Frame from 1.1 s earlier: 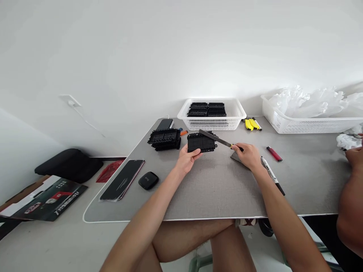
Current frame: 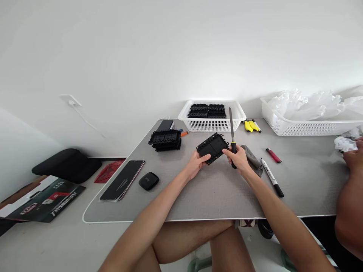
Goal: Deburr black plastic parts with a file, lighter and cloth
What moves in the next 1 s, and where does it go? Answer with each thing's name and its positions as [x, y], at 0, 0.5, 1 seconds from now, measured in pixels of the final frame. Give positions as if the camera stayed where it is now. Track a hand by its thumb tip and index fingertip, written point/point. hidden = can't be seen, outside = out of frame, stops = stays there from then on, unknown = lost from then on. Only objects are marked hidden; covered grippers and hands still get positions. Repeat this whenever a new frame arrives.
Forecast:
metal file with black and yellow handle: [233, 136] [235, 134] [211, 142]
right hand: [223, 150]/[230, 151] [225, 149]/[232, 149] [220, 153]/[223, 161]

